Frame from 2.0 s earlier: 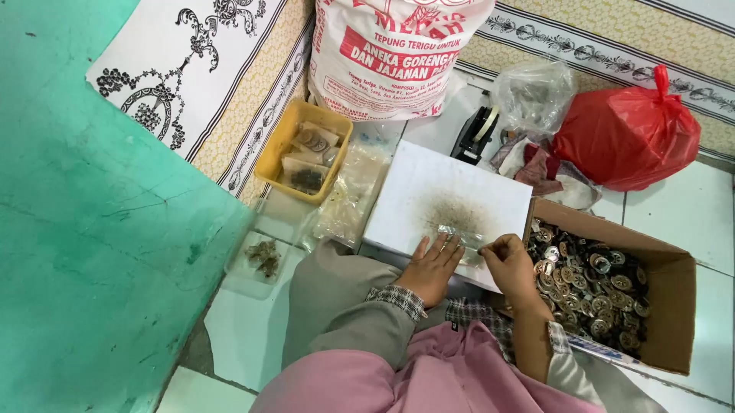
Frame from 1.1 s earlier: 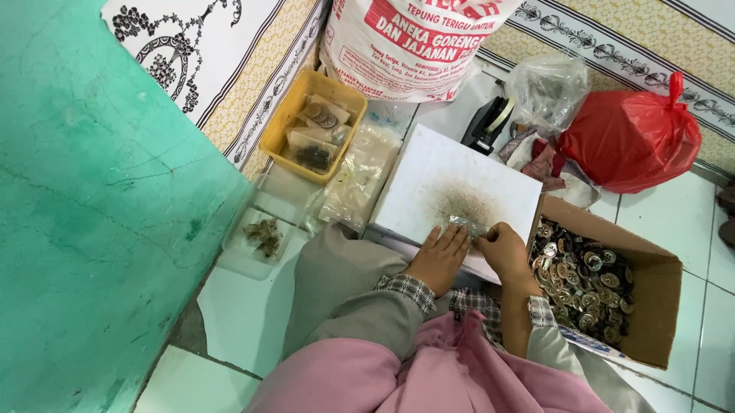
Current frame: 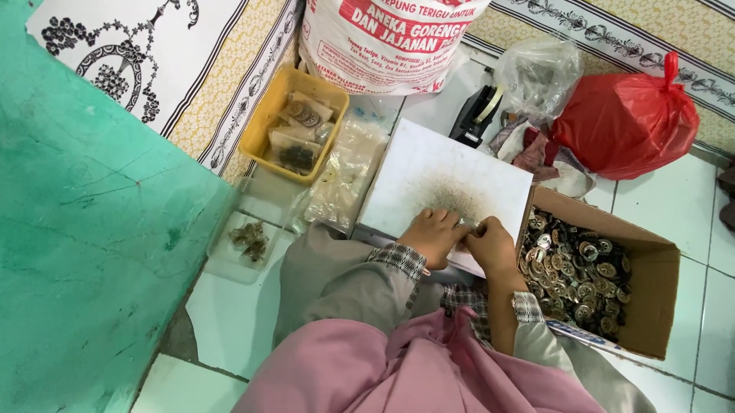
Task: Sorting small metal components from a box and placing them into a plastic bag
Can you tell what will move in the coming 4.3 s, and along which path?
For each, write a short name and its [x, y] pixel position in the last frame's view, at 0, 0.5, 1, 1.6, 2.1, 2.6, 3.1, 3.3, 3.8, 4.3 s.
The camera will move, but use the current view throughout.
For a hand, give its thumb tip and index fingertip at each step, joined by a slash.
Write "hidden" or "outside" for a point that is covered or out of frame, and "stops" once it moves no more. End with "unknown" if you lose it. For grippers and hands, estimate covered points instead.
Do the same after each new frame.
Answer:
small clear plastic bag of metal parts: [465, 231] [475, 232] [479, 239] [478, 237] [472, 240] [460, 233] [443, 245] [425, 245] [355, 178] [285, 129]
left hand: [440, 250]/[461, 231] [443, 252]/[464, 232] [445, 253]/[467, 230] [443, 255]/[457, 243] [447, 253]/[452, 235] [448, 243]/[445, 238] [434, 241]/[430, 242] [418, 250]/[417, 222] [373, 204]/[374, 193] [344, 193]/[337, 179]
right hand: [469, 233]/[480, 235] [467, 237]/[483, 241] [470, 252]/[488, 241] [467, 248]/[470, 231] [460, 262]/[463, 240] [465, 252]/[469, 235] [461, 253]/[463, 243] [452, 255]/[454, 245] [389, 188]/[387, 182] [322, 151]/[321, 131]

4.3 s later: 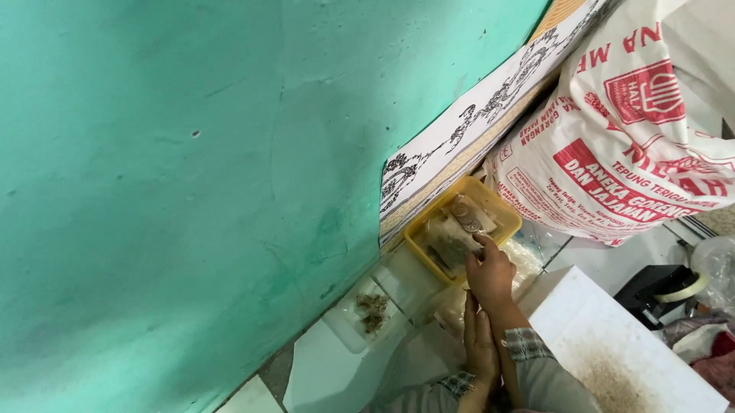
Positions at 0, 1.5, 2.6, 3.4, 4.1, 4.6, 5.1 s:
small clear plastic bag of metal parts: [458, 235] [499, 274] stops
dark red cloth rag: [718, 373] [718, 373] [646, 349] outside outside outside outside
left hand: [481, 313]/[473, 290] outside outside outside outside outside outside
right hand: [470, 257]/[476, 237] outside [614, 354]/[651, 327] outside outside outside outside

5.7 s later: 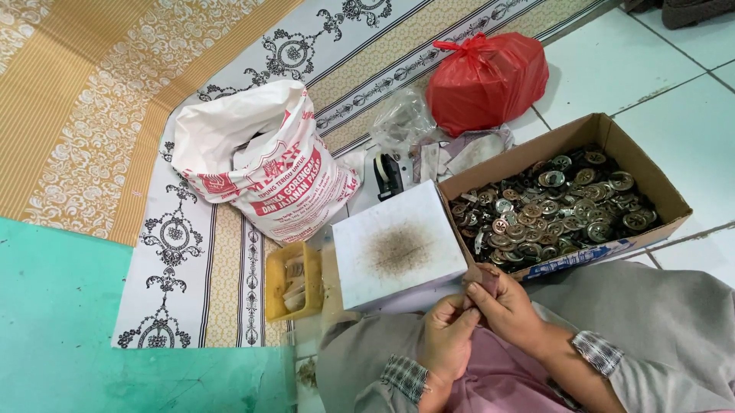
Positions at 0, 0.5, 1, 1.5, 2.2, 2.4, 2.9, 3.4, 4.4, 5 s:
dark red cloth rag: [479, 285] [473, 301] [454, 305] [447, 305] [481, 281] [467, 218] [454, 165] stops
left hand: [475, 314]/[474, 302] [462, 308]/[459, 303] [448, 292]/[451, 296] [442, 293]/[442, 285] [448, 292]/[449, 276] [438, 224]/[442, 206] [472, 304]/[475, 287] [471, 342]/[475, 324] [442, 330]/[434, 297] [445, 328]/[438, 298]
right hand: [471, 290]/[468, 295] [471, 291]/[463, 294] [462, 301]/[463, 307] [463, 319]/[439, 284] [488, 277]/[484, 264] [468, 211]/[472, 205] [504, 282]/[497, 268] [518, 305]/[516, 300] [472, 325]/[459, 293] [485, 303]/[482, 291]

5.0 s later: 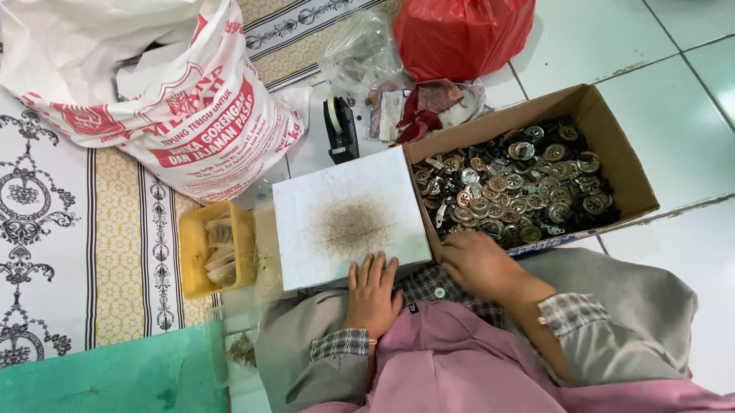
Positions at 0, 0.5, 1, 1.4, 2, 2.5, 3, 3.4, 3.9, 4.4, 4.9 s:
small flat silver metal clip: hidden hidden hidden hidden hidden hidden hidden hidden hidden [408, 229] [369, 236]
left hand: [399, 288]/[394, 257] [455, 240]/[457, 228] [454, 219]/[460, 210] [463, 210]/[465, 191] [454, 201]/[458, 198] [453, 205]/[457, 203] [453, 207]/[457, 204] [454, 208]/[457, 203] [464, 214]/[468, 210] [414, 229]/[410, 224] [367, 236]/[365, 236]
right hand: [444, 265]/[441, 252] [483, 205]/[483, 203] [484, 197]/[490, 194] [474, 204]/[473, 201] [468, 193]/[474, 183] [474, 193]/[484, 180] [477, 193]/[484, 188] [474, 191]/[472, 183] [479, 193]/[478, 189] [440, 203]/[439, 194] [385, 229]/[387, 230]

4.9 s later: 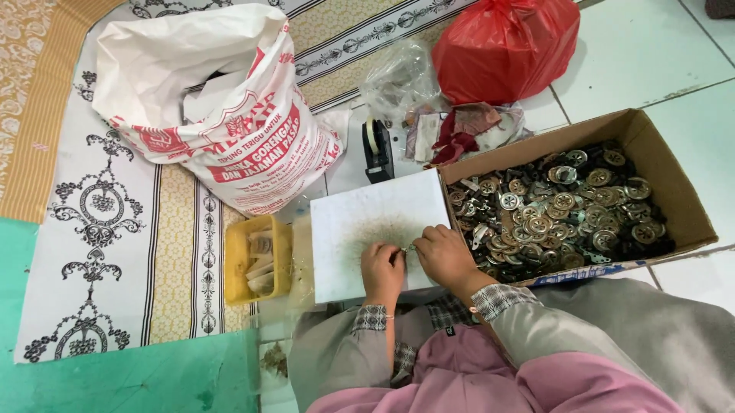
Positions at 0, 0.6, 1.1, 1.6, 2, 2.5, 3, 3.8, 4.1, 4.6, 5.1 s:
small flat silver metal clip: hidden hidden hidden hidden hidden hidden hidden [422, 247] [420, 247] [398, 256] [393, 257]
left hand: [399, 251]/[397, 251] [505, 225]/[505, 221] [514, 236]/[511, 227] [509, 236]/[507, 235] [504, 232]/[509, 216] [504, 233]/[505, 229] [508, 231]/[508, 230] [403, 260]/[404, 254] [396, 259]/[397, 258] [412, 258]/[410, 256] [499, 235]/[499, 236]
right hand: [417, 244]/[419, 246] [544, 207]/[539, 201] [541, 223]/[526, 225] [528, 214]/[527, 206] [529, 225]/[527, 222] [517, 208]/[521, 203] [518, 210]/[522, 211] [434, 251]/[435, 251] [425, 252]/[426, 249] [483, 254]/[480, 248] [539, 219]/[535, 212]

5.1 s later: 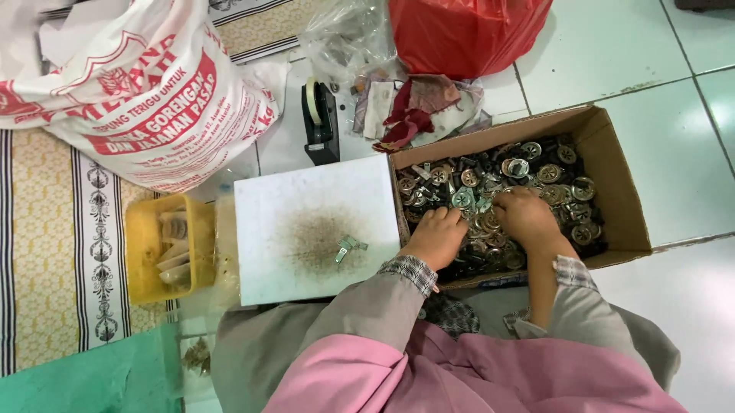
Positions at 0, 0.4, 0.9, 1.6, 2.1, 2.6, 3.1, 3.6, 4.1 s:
left hand: [459, 230]/[459, 230] [470, 250]/[478, 234] [463, 235]/[465, 231] [475, 250]/[469, 225] [458, 222]/[464, 208] [461, 218]/[459, 213] [454, 240]/[452, 238] [445, 251]/[442, 248] [445, 252]/[443, 248]
right hand: [499, 210]/[497, 202] [489, 205]/[487, 203] [479, 222]/[479, 220] [497, 218]/[497, 213] [487, 217]/[488, 210] [475, 221]/[471, 212] [473, 236]/[471, 229] [489, 236]/[478, 230] [486, 235]/[484, 228]

